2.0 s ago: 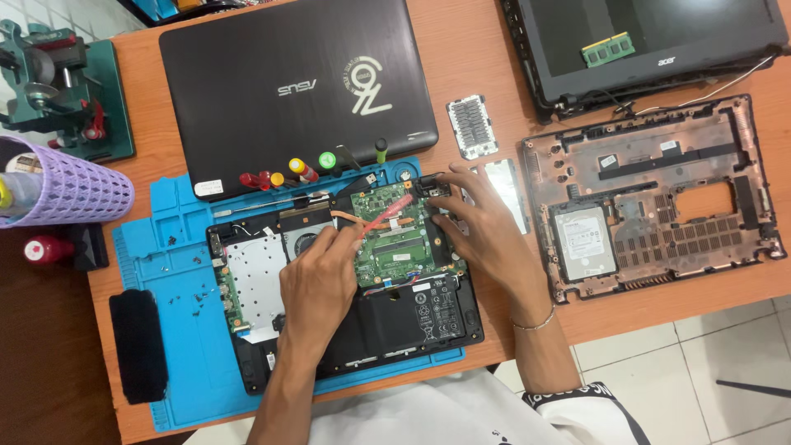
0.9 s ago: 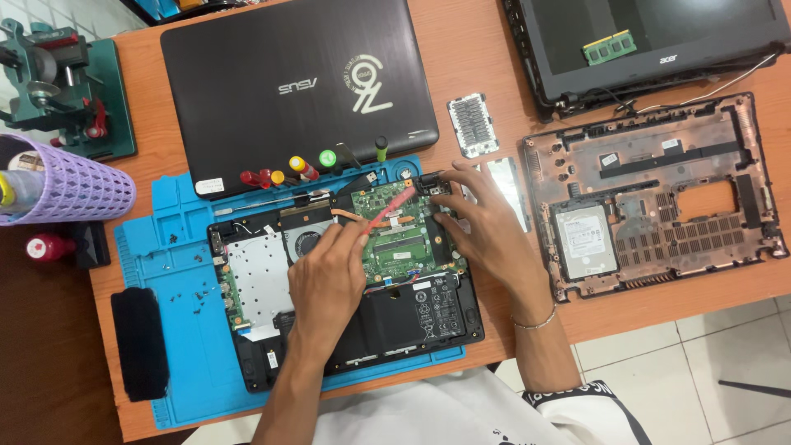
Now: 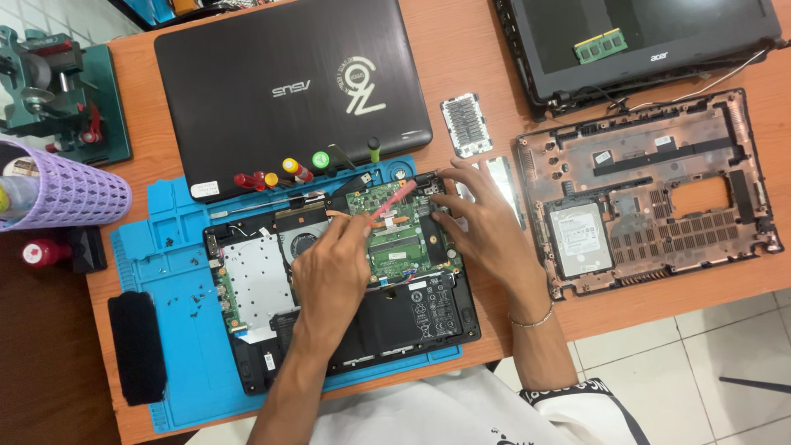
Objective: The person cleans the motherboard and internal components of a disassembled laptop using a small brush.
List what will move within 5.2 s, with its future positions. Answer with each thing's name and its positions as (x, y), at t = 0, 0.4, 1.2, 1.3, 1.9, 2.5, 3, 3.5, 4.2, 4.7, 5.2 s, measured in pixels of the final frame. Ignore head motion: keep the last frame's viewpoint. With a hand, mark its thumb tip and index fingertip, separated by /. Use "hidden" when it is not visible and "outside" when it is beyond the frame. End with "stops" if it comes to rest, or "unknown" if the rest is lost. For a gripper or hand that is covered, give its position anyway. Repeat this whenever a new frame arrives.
pink toothbrush: (389, 203) (382, 196) (390, 195) (390, 194) (388, 194) (376, 199) (381, 202) (387, 201) (370, 204) (352, 211) (327, 222)
left hand: (364, 230)/(367, 223) (362, 219)/(361, 212) (369, 218)/(368, 216) (368, 222)/(368, 217) (369, 220)/(366, 218) (357, 229)/(355, 221) (361, 226)/(361, 222) (365, 228)/(366, 222) (351, 232)/(351, 224) (334, 245)/(334, 233) (312, 255)/(312, 252)
right hand: (436, 218)/(432, 198) (438, 217)/(434, 199) (436, 218)/(430, 195) (435, 217)/(428, 194) (453, 218)/(421, 192) (451, 223)/(415, 190) (452, 221)/(416, 197) (450, 222)/(417, 199) (448, 221)/(414, 197) (446, 223)/(406, 192) (426, 218)/(404, 190)

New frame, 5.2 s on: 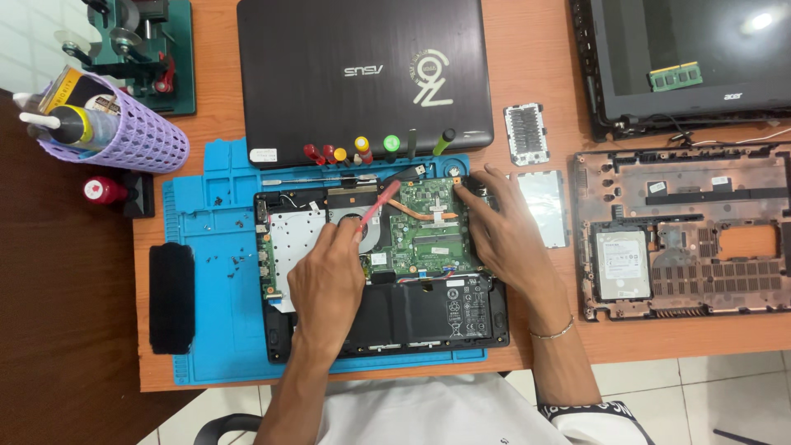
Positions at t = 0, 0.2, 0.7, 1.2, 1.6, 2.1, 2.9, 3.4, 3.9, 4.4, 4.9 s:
pink toothbrush: (377, 205) (374, 200) (374, 206) (371, 227) (366, 238) (368, 241) (373, 242) (369, 241) (375, 243) (379, 242) (382, 241)
left hand: (357, 234)/(357, 231) (356, 229)/(354, 225) (350, 237)/(352, 229) (351, 258)/(349, 254) (343, 274)/(344, 261) (343, 283)/(343, 262) (345, 281)/(349, 257) (330, 291)/(339, 260) (337, 292)/(347, 263) (356, 269)/(355, 266) (360, 267)/(360, 258)
right hand: (473, 218)/(458, 187) (468, 215)/(459, 186) (465, 215)/(459, 186) (461, 219)/(454, 188) (457, 220)/(451, 189) (449, 229)/(442, 201) (447, 229)/(438, 202) (448, 227)/(440, 200) (446, 228)/(438, 201) (446, 232)/(438, 209) (447, 233)/(439, 209)

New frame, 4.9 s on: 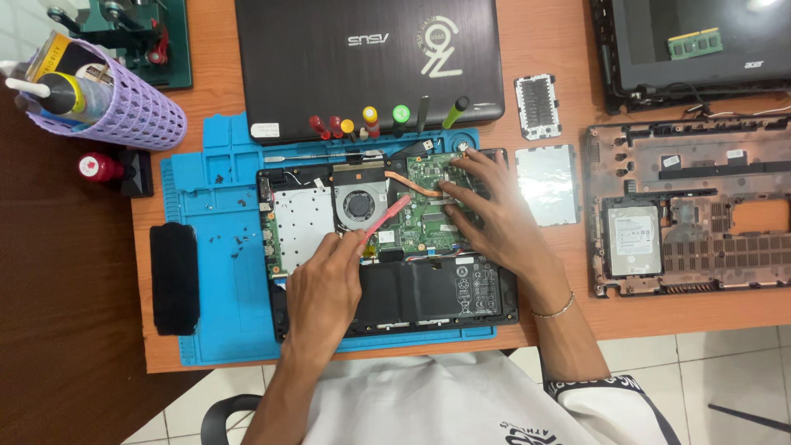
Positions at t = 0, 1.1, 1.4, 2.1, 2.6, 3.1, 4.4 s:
pink toothbrush: (382, 220) (408, 218) (412, 218) (392, 220) (397, 223) (393, 234) (400, 227)
left hand: (359, 247)/(360, 238) (385, 243)/(385, 233) (389, 242)/(391, 236) (366, 244)/(369, 235) (371, 249)/(373, 239) (366, 258)/(367, 247) (372, 251)/(374, 240)
right hand: (448, 212)/(441, 188) (459, 210)/(453, 194) (466, 208)/(458, 194) (463, 207)/(460, 193) (462, 208)/(459, 192) (457, 216)/(456, 196) (465, 219)/(467, 194)

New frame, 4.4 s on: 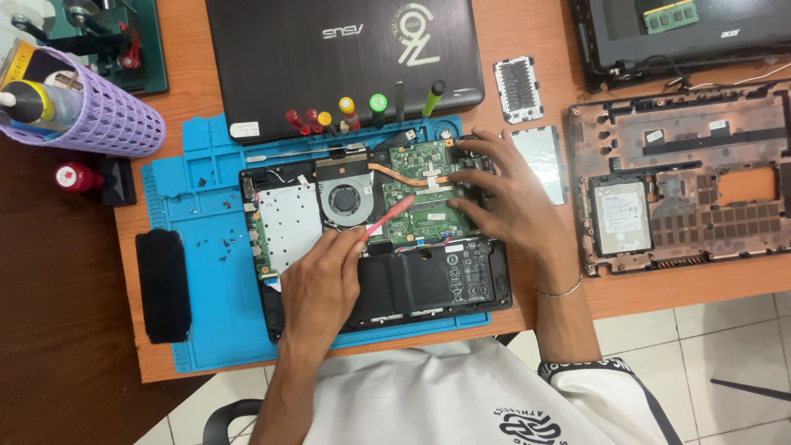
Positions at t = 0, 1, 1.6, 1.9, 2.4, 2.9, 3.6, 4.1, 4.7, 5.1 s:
pink toothbrush: (386, 219) (395, 201) (422, 198) (425, 197) (440, 197) (442, 182) (451, 187) (451, 183) (456, 183) (441, 170)
left hand: (359, 245)/(361, 234) (358, 208)/(364, 203) (376, 208)/(394, 197) (380, 206)/(395, 195) (398, 208)/(410, 197) (404, 195)/(414, 186) (408, 201)/(422, 187) (412, 200)/(425, 184) (418, 196)/(425, 187) (405, 184)/(414, 175)
right hand: (451, 207)/(451, 182) (471, 212)/(468, 177) (466, 220)/(470, 169) (471, 221)/(474, 165) (484, 199)/(484, 161) (499, 186)/(490, 154) (497, 184)/(492, 155) (498, 182)/(494, 156) (513, 185)/(494, 154) (514, 194)/(490, 168)

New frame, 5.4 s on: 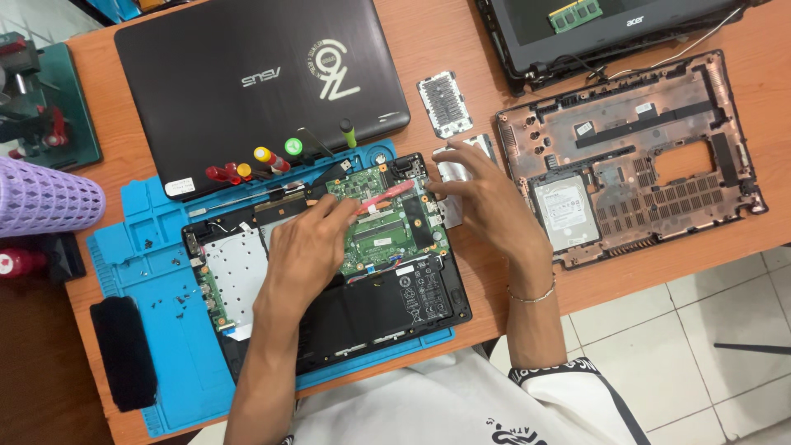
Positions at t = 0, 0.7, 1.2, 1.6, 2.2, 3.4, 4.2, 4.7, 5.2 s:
pink toothbrush: (382, 197) (387, 199) (376, 191) (385, 190) (387, 187) (397, 173) (394, 176) (397, 186) (399, 189)
left hand: (350, 216)/(355, 205) (355, 216)/(357, 209) (347, 206)/(349, 202) (354, 205)/(358, 195) (348, 203)/(356, 191) (358, 207)/(369, 183) (363, 209)/(367, 196) (369, 210)/(367, 206) (372, 209)/(370, 203)

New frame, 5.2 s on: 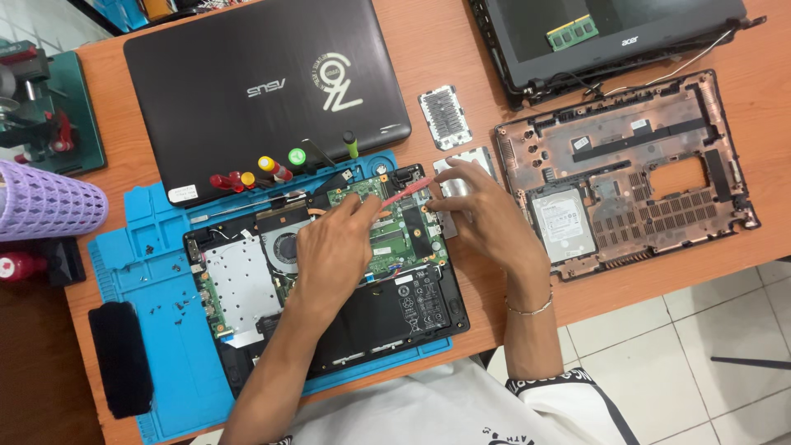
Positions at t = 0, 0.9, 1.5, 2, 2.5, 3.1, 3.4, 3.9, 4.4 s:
pink toothbrush: (400, 195) (364, 190) (375, 182) (373, 185) (379, 194) (378, 197) (386, 198) (393, 186) (402, 176)
left hand: (373, 215)/(372, 208) (335, 220)/(338, 209) (349, 221)/(352, 201) (349, 225)/(349, 208) (349, 231)/(354, 215) (351, 230)/(354, 221) (355, 230)/(359, 219) (358, 220)/(368, 201) (369, 207)/(375, 195)

